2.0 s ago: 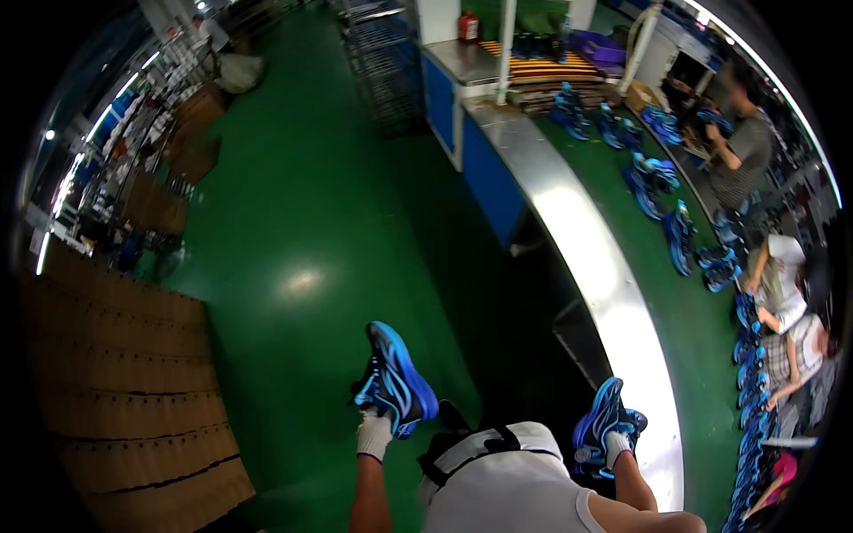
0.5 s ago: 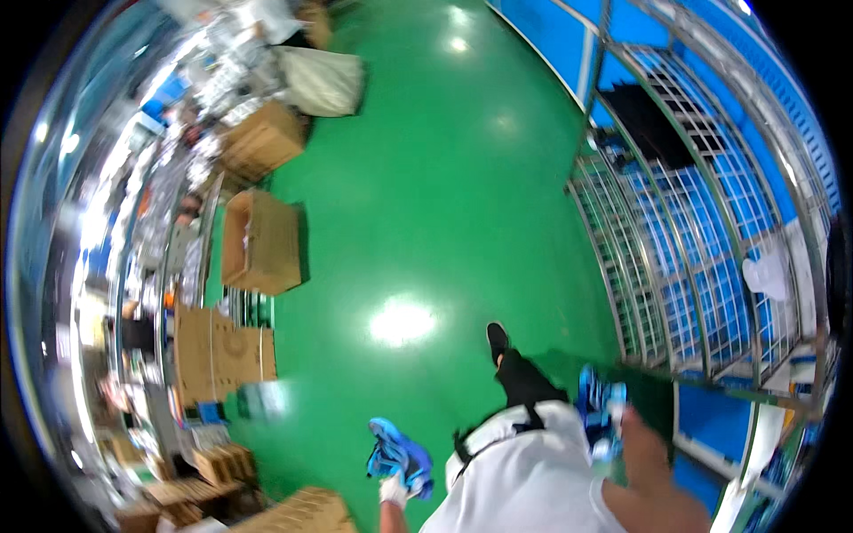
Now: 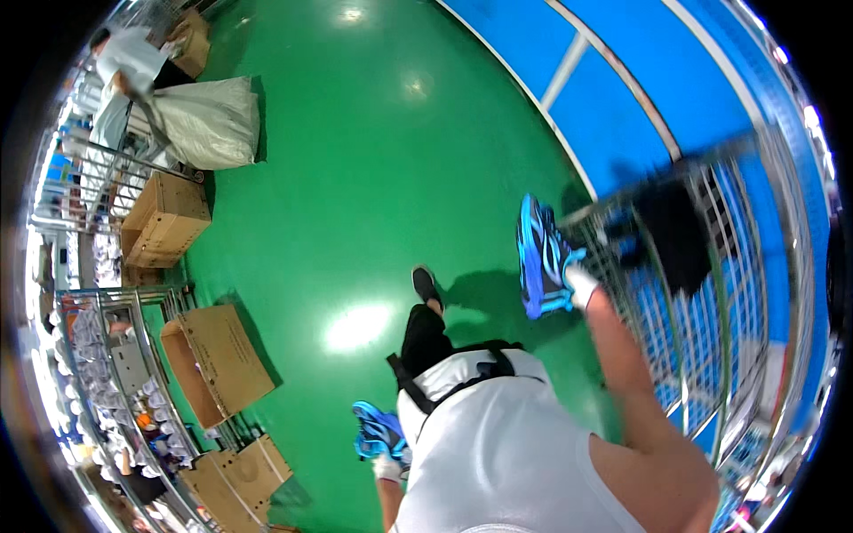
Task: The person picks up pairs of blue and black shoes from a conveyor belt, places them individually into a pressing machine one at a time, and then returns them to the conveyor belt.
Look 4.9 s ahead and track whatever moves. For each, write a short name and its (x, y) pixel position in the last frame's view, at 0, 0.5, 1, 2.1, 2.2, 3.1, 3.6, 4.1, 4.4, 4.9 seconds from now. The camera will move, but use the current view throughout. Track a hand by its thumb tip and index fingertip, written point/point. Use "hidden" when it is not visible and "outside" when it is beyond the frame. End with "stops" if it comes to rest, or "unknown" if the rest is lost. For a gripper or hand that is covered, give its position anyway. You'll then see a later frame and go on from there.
bunch of blue and black shoes: (380, 433) (276, 214) (289, 85) outside outside outside outside stops
bunch of blue and black shoes: (544, 256) (514, 205) (444, 10) outside outside outside outside outside outside outside
left hand: (396, 441)/(382, 437) (290, 254)/(276, 240) (293, 99)/(288, 95) outside outside outside outside stops
right hand: (555, 260)/(546, 262) (519, 190)/(517, 201) (449, 15)/(452, 15) outside outside outside outside outside outside outside

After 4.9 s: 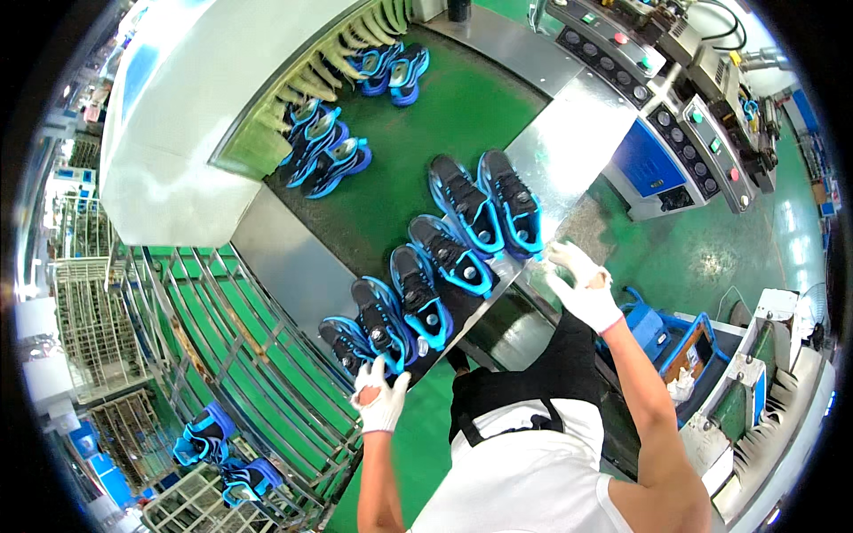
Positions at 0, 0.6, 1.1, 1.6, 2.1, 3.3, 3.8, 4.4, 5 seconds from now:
blue and black shoe: (336, 169) (336, 169) (336, 169) (338, 182) (495, 68) (769, 172) (729, 110) (753, 115) (753, 115)
blue and black shoe: hidden (745, 100) (745, 100) (745, 100) (745, 100) (748, 102) (646, 85) (591, 87) (593, 97)
left hand: (405, 381)/(379, 365) (480, 271)/(456, 253) (493, 265)/(474, 263) (326, 177)/(310, 187) (501, 78)/(494, 72) (742, 97)/(730, 90) (649, 95)/(619, 81) (612, 117)/(578, 104) (427, 89)/(412, 86)
right hand: (545, 277)/(546, 257) (645, 282)/(644, 285) (683, 268)/(683, 272) (685, 201)/(684, 207) (575, 103)/(563, 83) (770, 183)/(770, 186) (725, 102)/(730, 113) (691, 124)/(704, 104) (687, 187)/(696, 170)

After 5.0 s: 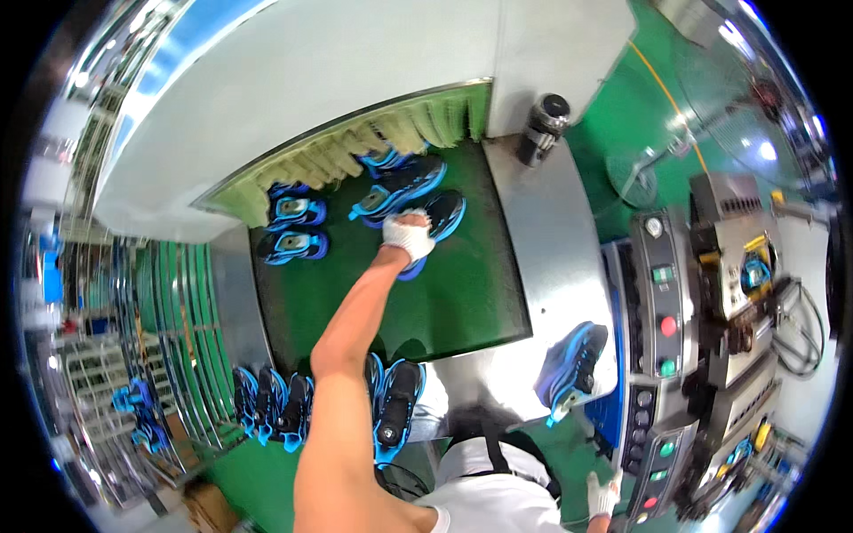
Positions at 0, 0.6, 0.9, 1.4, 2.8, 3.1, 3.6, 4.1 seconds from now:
blue and black shoe: (572, 370) (572, 370) (572, 370) (572, 370) (572, 370) (572, 370) (579, 367) outside
blue and black shoe: (426, 229) (658, 417) (722, 419) (716, 423) (762, 273) (767, 262) stops
blue and black shoe: (756, 272) (756, 272) (763, 273) (761, 259) (517, 346) (524, 349) (524, 340) outside
left hand: (434, 241)/(423, 226) (666, 388)/(683, 353) (750, 287)/(760, 253) (766, 259)/(766, 217) (520, 367)/(497, 347) (529, 378)/(505, 349) (520, 371)/(493, 333) (553, 513)/(570, 475)
right hand: (593, 477)/(622, 465) (636, 444)/(636, 404) (695, 469)/(705, 429) (681, 461)/(693, 456) (753, 267)/(757, 262) (644, 365)/(664, 342) (568, 380)/(593, 380) outside

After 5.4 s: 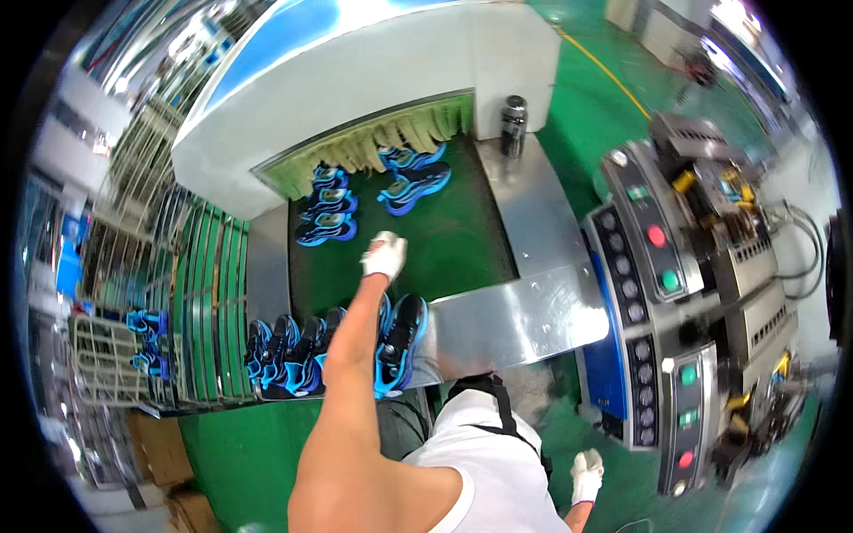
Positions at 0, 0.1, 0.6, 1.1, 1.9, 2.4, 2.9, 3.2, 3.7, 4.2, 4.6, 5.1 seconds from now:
blue and black shoe: (767, 371) (767, 371) (767, 371) (767, 371) (767, 371) (767, 371) (748, 373) (740, 364) (737, 374) (518, 313) (533, 297) (537, 296)
blue and black shoe: (327, 231) (327, 231) (326, 238) (536, 259) (665, 475) (692, 459) (655, 473) (662, 479) (750, 419) (737, 367) (748, 374) (745, 370)
left hand: (397, 248)/(388, 248) (348, 248)/(332, 245) (320, 232)/(316, 233) (554, 292)/(554, 285) (711, 393)/(732, 375) (750, 380)/(760, 354) (750, 374)/(751, 357) (742, 366)/(737, 351) (719, 360)/(721, 351) (510, 328)/(487, 302) (541, 323)/(520, 305) (537, 314)/(514, 289)
right hand: (578, 456)/(590, 450) (575, 450)/(585, 447) (591, 387)/(601, 385) (533, 324)/(545, 295) (634, 502)/(640, 494) (664, 485)/(667, 475) (625, 491)/(624, 486) (636, 494)/(626, 490) (740, 431)/(736, 432) (735, 354)/(732, 361) (750, 363)/(755, 379) (639, 352)/(667, 332)

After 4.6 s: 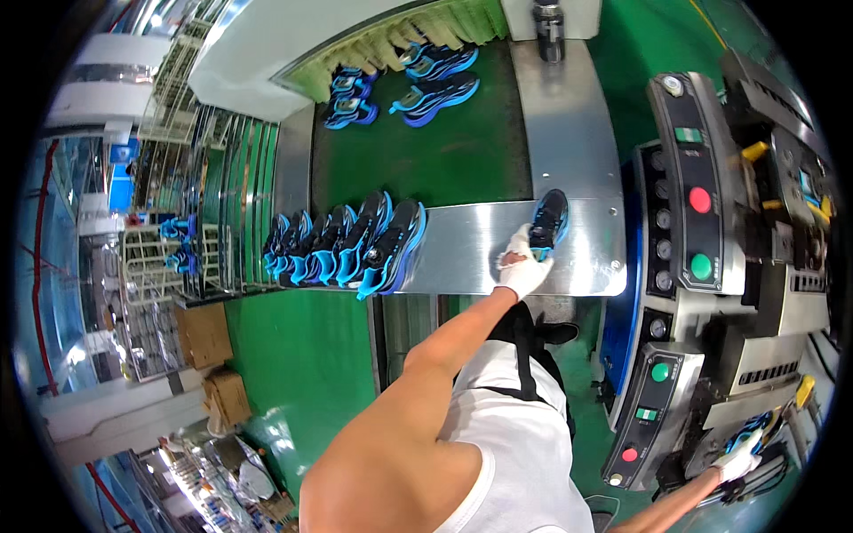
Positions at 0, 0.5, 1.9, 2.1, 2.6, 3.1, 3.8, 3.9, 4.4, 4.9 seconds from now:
blue and black shoe: (548, 224) (513, 214) (569, 236) (565, 233) (559, 234) (576, 235) (557, 230) (557, 232) (560, 228) (573, 233)
blue and black shoe: (335, 244) (335, 244) (335, 244) (335, 244) (335, 244) (335, 244) (327, 215) (328, 214) (315, 209) (325, 229)
left hand: (552, 256)/(534, 229) (537, 245)/(523, 209) (315, 282)/(308, 263) (320, 278)/(313, 273) (296, 242)/(294, 241) (327, 284)/(330, 269) (319, 226)/(317, 221) (320, 225)/(319, 220) (314, 240)/(309, 232) (327, 255)/(321, 249)
right hand: (756, 427)/(752, 447) (651, 337)/(689, 331) (582, 251)/(613, 241) (577, 249)/(608, 242) (571, 241)/(594, 240) (584, 242)/(608, 246) (555, 243)/(575, 265) (555, 244)/(574, 267) (561, 245)/(585, 247) (572, 239)/(597, 257)

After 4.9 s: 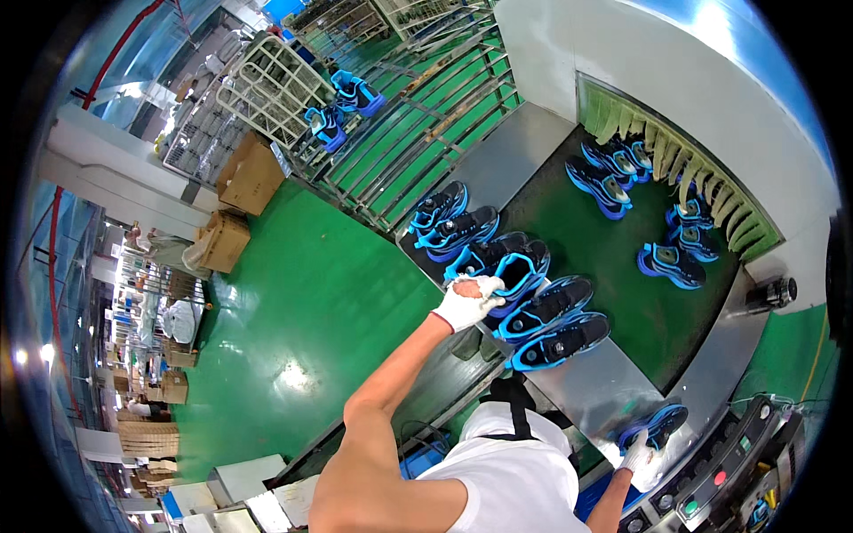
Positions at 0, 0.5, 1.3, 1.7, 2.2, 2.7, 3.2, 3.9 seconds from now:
blue and black shoe: (653, 429) (658, 432) (659, 434) (658, 434) (659, 431) (659, 408) (682, 422) (682, 422)
blue and black shoe: (518, 274) (506, 182) (496, 173) stops
blue and black shoe: (458, 232) (458, 232) (458, 232) (458, 232) (465, 230) (499, 235) (638, 388) (637, 430)
left hand: (503, 303)/(500, 288) (509, 203)/(499, 196) (457, 213)/(454, 205) (429, 266)/(433, 253) (455, 234)/(451, 224) (477, 261)/(471, 253) (572, 389)/(577, 375) (576, 459)/(580, 437)
right hand: (645, 428)/(643, 448) (654, 431)/(652, 455) (656, 439)/(647, 462) (657, 435)/(651, 459) (654, 433)/(652, 446) (655, 410)/(668, 414) (614, 422)/(644, 396) (621, 490)/(669, 417)

